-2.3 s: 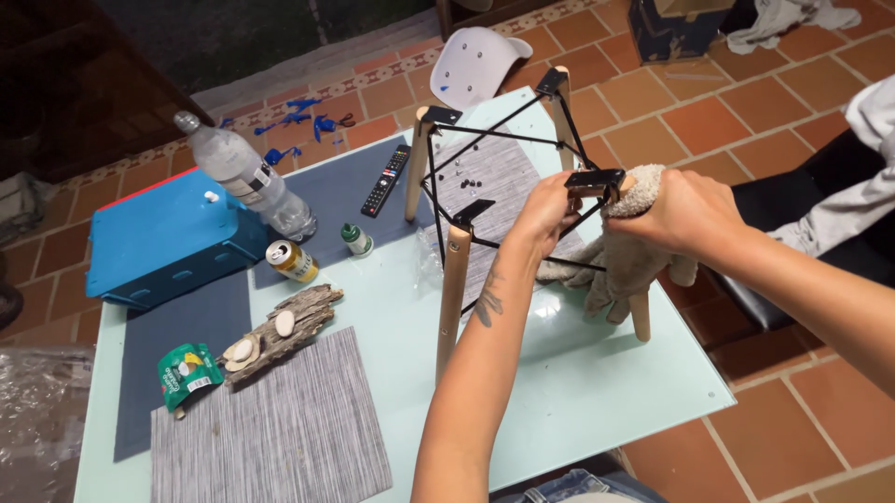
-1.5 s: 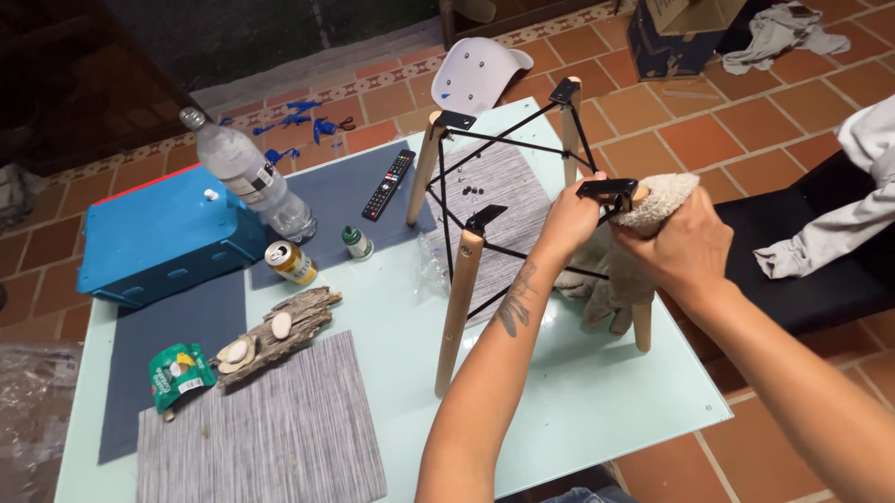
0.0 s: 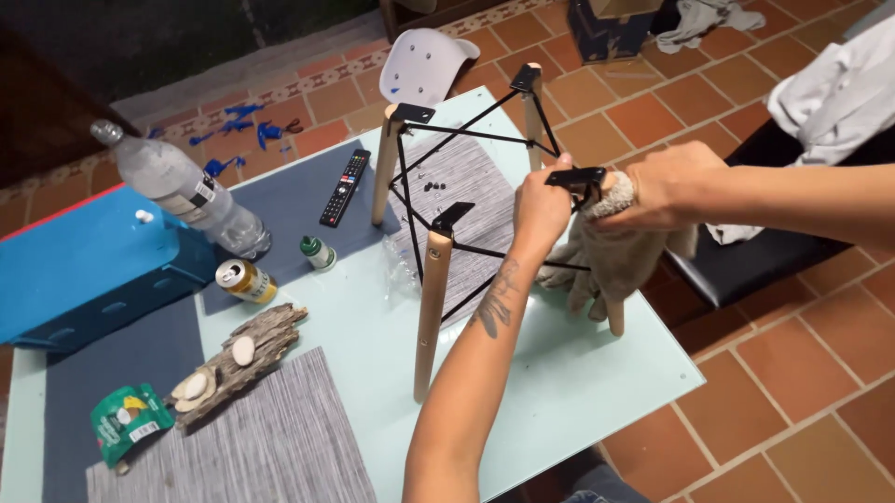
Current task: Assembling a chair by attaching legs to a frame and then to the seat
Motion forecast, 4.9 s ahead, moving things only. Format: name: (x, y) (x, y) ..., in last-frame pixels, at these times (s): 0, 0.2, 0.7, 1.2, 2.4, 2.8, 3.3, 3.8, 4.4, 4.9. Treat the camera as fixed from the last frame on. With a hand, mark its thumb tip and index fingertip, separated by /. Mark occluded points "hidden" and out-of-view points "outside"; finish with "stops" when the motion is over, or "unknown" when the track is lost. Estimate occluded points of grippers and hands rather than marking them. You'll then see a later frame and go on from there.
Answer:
chair base with wooden legs and black metal struts: (489, 203) (488, 197) (489, 200) (483, 198) (481, 210) (479, 205) (475, 198) (471, 196) (471, 195) (613, 182)
small beige towel: (618, 251) (622, 245) (603, 244) (601, 249) (592, 264) (599, 261) (604, 276) (631, 261) (621, 258) (760, 271)
left hand: (563, 153)/(579, 182) (565, 152)/(582, 182) (564, 152)/(575, 189) (561, 156)/(574, 181) (560, 166)/(570, 195) (549, 161)/(569, 190) (554, 161)/(575, 191) (549, 152)/(570, 192) (555, 150)/(572, 179) (744, 72)/(751, 142)
right hand: (587, 237)/(641, 209) (584, 234)/(636, 205) (583, 217)/(633, 197) (575, 208)/(625, 194) (571, 197)/(617, 198) (591, 209)/(631, 197) (577, 237)/(627, 200) (585, 226)/(682, 220) (584, 226)/(673, 217) (772, 153)/(877, 107)

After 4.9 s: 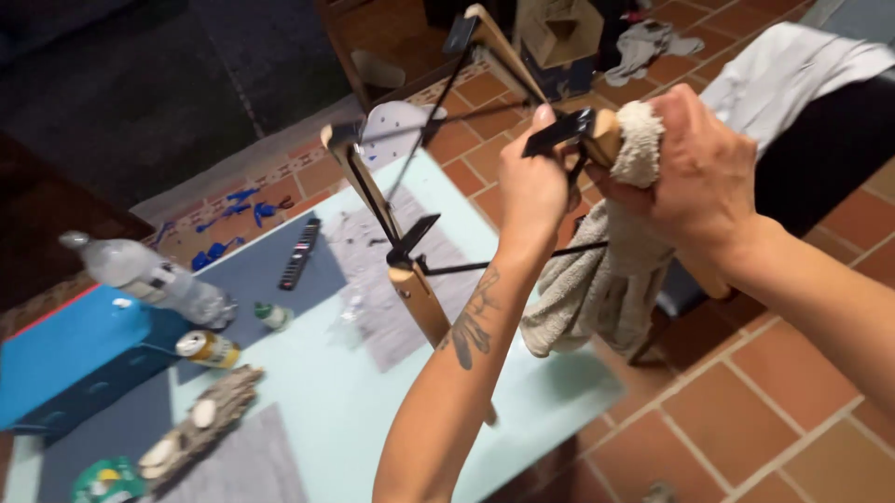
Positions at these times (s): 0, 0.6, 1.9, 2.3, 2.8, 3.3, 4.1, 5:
chair base with wooden legs and black metal struts: (475, 203) (798, 183) outside (882, 46) (829, 102) (759, 166) (735, 166) (712, 173)
small beige towel: (608, 258) outside outside outside outside (803, 108) (824, 114) (803, 118)
small metal hex key: hidden hidden outside outside hidden hidden (785, 108) (756, 113)
left hand: (544, 106)/(567, 157) (869, 111)/outside (825, 75)/(849, 77) (860, 4)/(887, 18) (786, 84)/(813, 89) (741, 141)/(765, 136) (743, 137)/(765, 141) (714, 145)/(733, 144)
right hand: (591, 162)/(655, 116) outside outside outside outside/(877, 32) (793, 126)/(780, 99) (790, 115)/(797, 93) (767, 121)/(777, 110)

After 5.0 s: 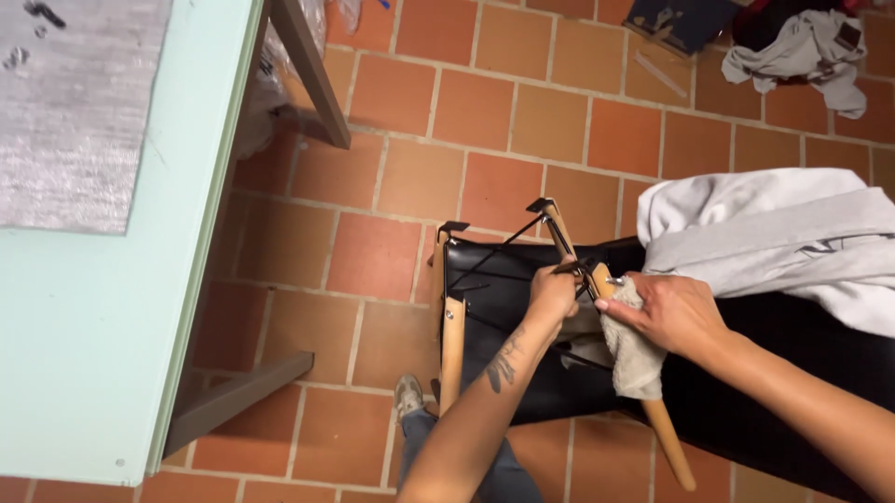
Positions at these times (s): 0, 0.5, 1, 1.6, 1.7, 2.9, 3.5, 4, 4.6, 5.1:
chair base with wooden legs and black metal struts: (515, 286) (511, 283) (519, 283) (522, 285) (519, 285) (521, 301) (522, 308) stops
small beige towel: (629, 342) (621, 348) (621, 351) (639, 353) (655, 361) (698, 398) (695, 357) (580, 340) stops
small metal hex key: (617, 281) (611, 288) (621, 290) (628, 291) (625, 292) (639, 328) (645, 332) (623, 327) (591, 294) hidden
small silver wrench: hidden hidden hidden hidden hidden hidden hidden (541, 294) (522, 286) (521, 288)
left hand: (571, 258)/(582, 278) (565, 258)/(579, 279) (582, 259)/(595, 282) (602, 262)/(596, 275) (607, 263)/(601, 276) (601, 297)/(596, 303) (576, 290)/(577, 313) (549, 285)/(550, 300) (525, 281)/(528, 288) (526, 282)/(527, 288)
right hand: (600, 305)/(635, 303) (589, 303)/(636, 319) (599, 305)/(631, 303) (596, 299)/(647, 315) (592, 312)/(649, 320) (635, 353)/(623, 362) (678, 334)/(672, 310) (625, 336)/(637, 337) (587, 305)/(580, 294) (562, 303)/(587, 300)

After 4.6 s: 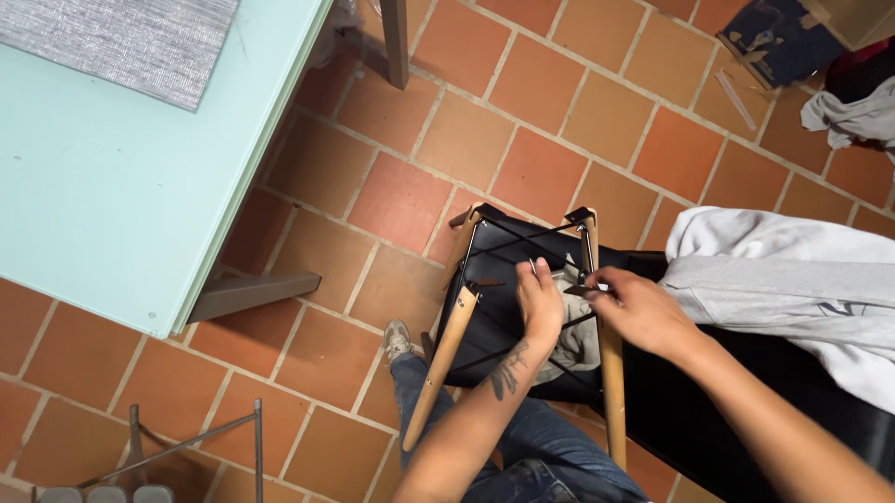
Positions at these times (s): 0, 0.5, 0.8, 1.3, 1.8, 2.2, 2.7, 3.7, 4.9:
chair base with wooden legs and black metal struts: (524, 286) (524, 289) (527, 284) (527, 284) (611, 327) (567, 355) (591, 311) (593, 305) (586, 308)
small silver wrench: (533, 265) (531, 267) (518, 306) (422, 294) hidden hidden hidden hidden hidden
left hand: (537, 261)/(537, 269) (537, 262)/(536, 269) (515, 290)/(511, 289) (440, 290)/(436, 301) (510, 263)/(484, 277) (496, 263)/(473, 270) (587, 200)/(577, 210) (591, 208)/(571, 209) (640, 337)/(631, 350)
right hand: (591, 295)/(587, 284) (567, 288)/(592, 292) (571, 294)/(591, 297) (569, 331)/(584, 331) (563, 439)/(591, 413) (476, 447)/(505, 421) (624, 433)/(637, 421) (622, 377)/(635, 374) (639, 400)/(659, 361)

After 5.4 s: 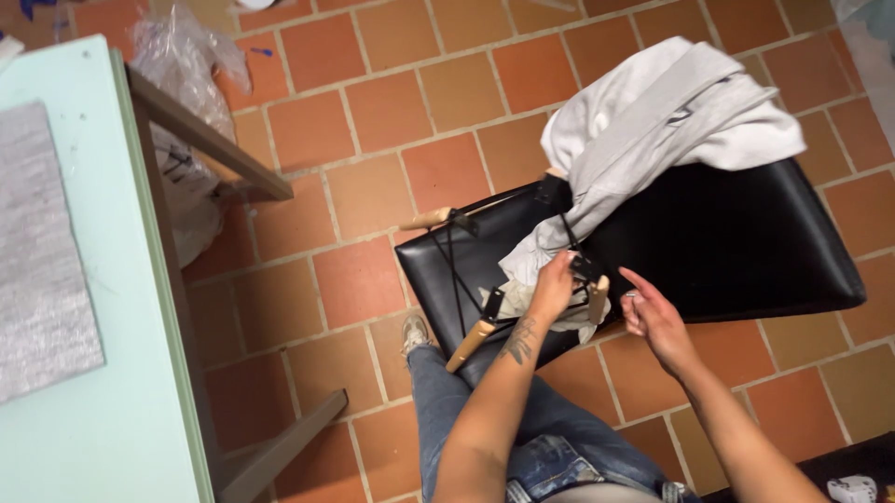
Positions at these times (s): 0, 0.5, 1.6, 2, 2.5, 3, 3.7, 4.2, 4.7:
chair base with wooden legs and black metal struts: (515, 263) (507, 259) (526, 243) (534, 239) (537, 240) (524, 242) (508, 243) (504, 247) (508, 257)
small metal hex key: (632, 295) (609, 295) (607, 283) (612, 278) (604, 280) (596, 282) (580, 280) hidden hidden
left hand: (570, 258)/(579, 256) (558, 255)/(567, 265) (607, 301)/(579, 268) (617, 295)/(585, 267) (621, 296)/(587, 269) (605, 294)/(576, 272) (588, 300)/(562, 266) (562, 294)/(530, 271) (570, 311)/(528, 287)
right hand: (635, 301)/(623, 272) (607, 292)/(612, 286) (605, 285)/(608, 283) (617, 277)/(613, 280) (618, 283)/(612, 282) (596, 285)/(600, 287) (575, 284)/(581, 271) (567, 275)/(559, 260) (565, 296)/(575, 291)

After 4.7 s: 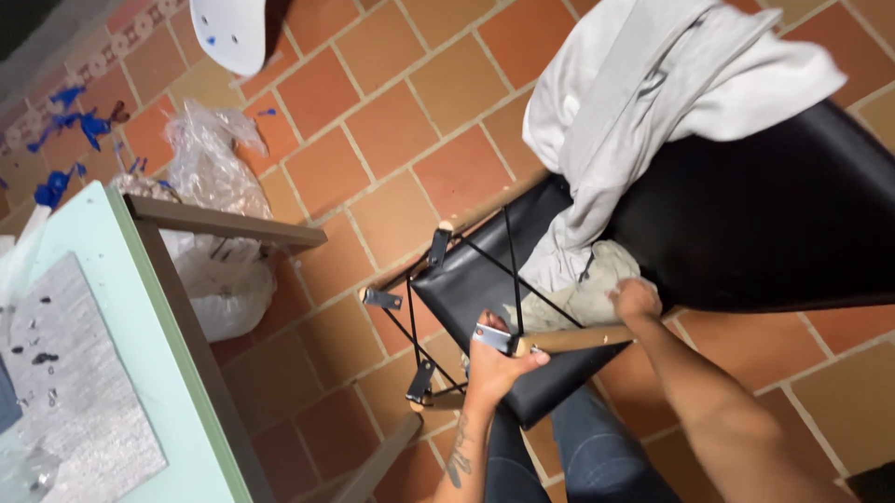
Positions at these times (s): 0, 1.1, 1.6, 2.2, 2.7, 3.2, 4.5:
chair base with wooden legs and black metal struts: (468, 307) (463, 300) (454, 295) (448, 300) (456, 300) (442, 315) (446, 307)
small beige towel: (587, 291) outside outside outside outside outside (404, 496)
small metal hex key: hidden hidden hidden (523, 332) (513, 342) (515, 339) (534, 315)
left hand: (546, 353)/(500, 332) (542, 318)/(516, 297) (516, 316)/(502, 295) (517, 314)/(500, 304) (520, 314)/(504, 297) (529, 347)/(496, 312) (530, 330)/(491, 302)
right hand: (602, 290)/(615, 280) (560, 326)/(546, 339) (560, 333)/(558, 324) (521, 326)/(519, 321) (513, 342)/(521, 319) (510, 336)/(521, 322) (524, 307)/(531, 311)

